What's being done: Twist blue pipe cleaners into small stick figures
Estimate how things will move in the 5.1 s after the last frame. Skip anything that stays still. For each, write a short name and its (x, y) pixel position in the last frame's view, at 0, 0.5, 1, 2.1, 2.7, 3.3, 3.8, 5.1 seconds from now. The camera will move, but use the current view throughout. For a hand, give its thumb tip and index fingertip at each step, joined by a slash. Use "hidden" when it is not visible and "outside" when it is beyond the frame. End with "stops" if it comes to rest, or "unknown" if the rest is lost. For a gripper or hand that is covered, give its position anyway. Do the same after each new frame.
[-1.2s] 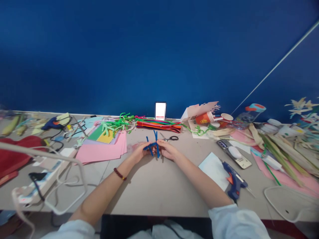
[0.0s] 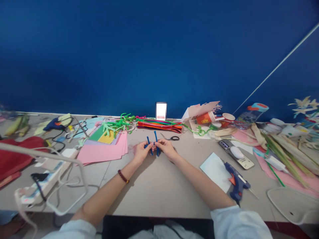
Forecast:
blue pipe cleaner stick figure: (154, 145) (154, 143) (152, 142) (151, 143) (152, 144) (153, 142) (156, 139) (153, 136)
long blue pipe cleaner: hidden hidden hidden hidden (174, 116) (180, 111) (176, 111) (177, 146)
left hand: (155, 143)/(154, 145) (153, 142)/(153, 143) (152, 142)/(152, 144) (151, 143)/(150, 145) (152, 143)/(150, 145) (154, 142)/(153, 141) (159, 138)/(157, 137) (156, 137)/(154, 135)
right hand: (155, 143)/(157, 144) (157, 141)/(155, 141) (158, 137)/(158, 137) (169, 123)/(168, 123) (176, 112)/(177, 112) (168, 117)/(168, 115) (168, 124)/(168, 122) (161, 136)/(161, 132)

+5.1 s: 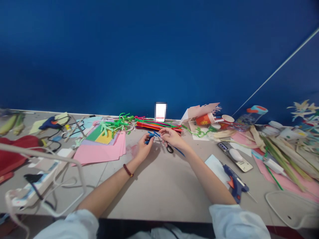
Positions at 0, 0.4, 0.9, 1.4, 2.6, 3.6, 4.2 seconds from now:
long blue pipe cleaner: (175, 147) (175, 148) (177, 152) (175, 156) (175, 167) (179, 164) (181, 164)

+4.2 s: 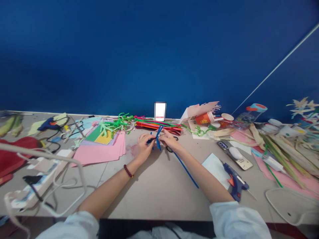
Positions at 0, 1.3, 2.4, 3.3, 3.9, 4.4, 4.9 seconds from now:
long blue pipe cleaner: (181, 163) (174, 154) hidden hidden hidden hidden hidden
left hand: (154, 140)/(155, 138) (153, 139)/(154, 137) (155, 140)/(155, 138) (156, 144)/(156, 148) (157, 140)/(157, 141) stops
right hand: (160, 138)/(156, 132) (156, 137)/(157, 138) (156, 138)/(158, 137) (157, 142)/(158, 143) (157, 137)/(159, 139) (157, 138)/(157, 139) (156, 139)/(155, 140)

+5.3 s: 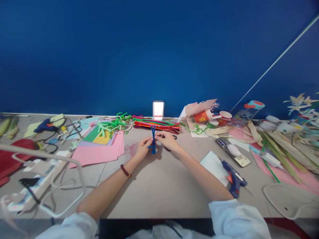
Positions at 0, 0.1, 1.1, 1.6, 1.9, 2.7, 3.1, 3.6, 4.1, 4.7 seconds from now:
left hand: (154, 139)/(155, 141) (154, 139)/(155, 141) (153, 144)/(154, 149) (154, 141)/(155, 145) (155, 141)/(157, 145) (154, 139)/(153, 138) stops

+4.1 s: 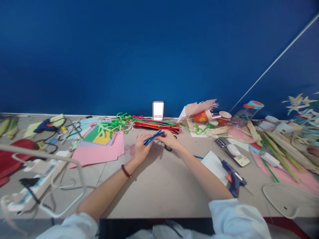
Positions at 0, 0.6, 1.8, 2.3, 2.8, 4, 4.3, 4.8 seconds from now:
blue pipe cleaner stick figure: (154, 137) (153, 138) (158, 149) (158, 154) (155, 147) (156, 148) (155, 147) (159, 156)
long blue pipe cleaner: (182, 149) (181, 149) (183, 140) (182, 138) (179, 134) stops
left hand: (152, 140)/(153, 138) (152, 139)/(153, 138) (160, 147)/(159, 148) (165, 153)/(161, 154) (158, 143)/(157, 145) (159, 144)/(156, 146) (157, 143)/(156, 144) (165, 153)/(162, 155)
right hand: (154, 138)/(155, 137) (155, 138)/(155, 138) (161, 141)/(161, 141) (162, 150)/(163, 149) (160, 144)/(160, 145) (161, 145)/(161, 147) (163, 142)/(163, 144) (162, 144)/(162, 146)

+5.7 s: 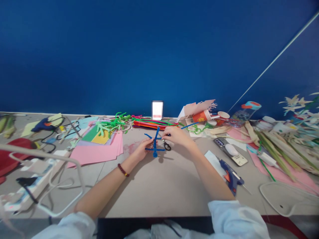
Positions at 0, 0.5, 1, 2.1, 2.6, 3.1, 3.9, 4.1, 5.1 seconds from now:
blue pipe cleaner stick figure: (155, 144) (154, 142) (157, 152) (154, 145) (157, 151) (153, 148) (155, 155) (155, 153) (156, 148)
left hand: (154, 139)/(156, 142) (155, 138)/(155, 140) (161, 150)/(160, 151) (155, 139)/(156, 142) (160, 147)/(161, 149) (157, 143)/(157, 145) (162, 152)/(161, 155) (161, 149)/(161, 151) (156, 140)/(160, 144)
right hand: (162, 138)/(163, 139) (161, 138)/(162, 140) (162, 142)/(162, 143) (162, 138)/(162, 140) (163, 139)/(162, 141) (159, 141)/(159, 143) (162, 144)/(162, 145) (161, 145)/(161, 145) (163, 139)/(163, 140)

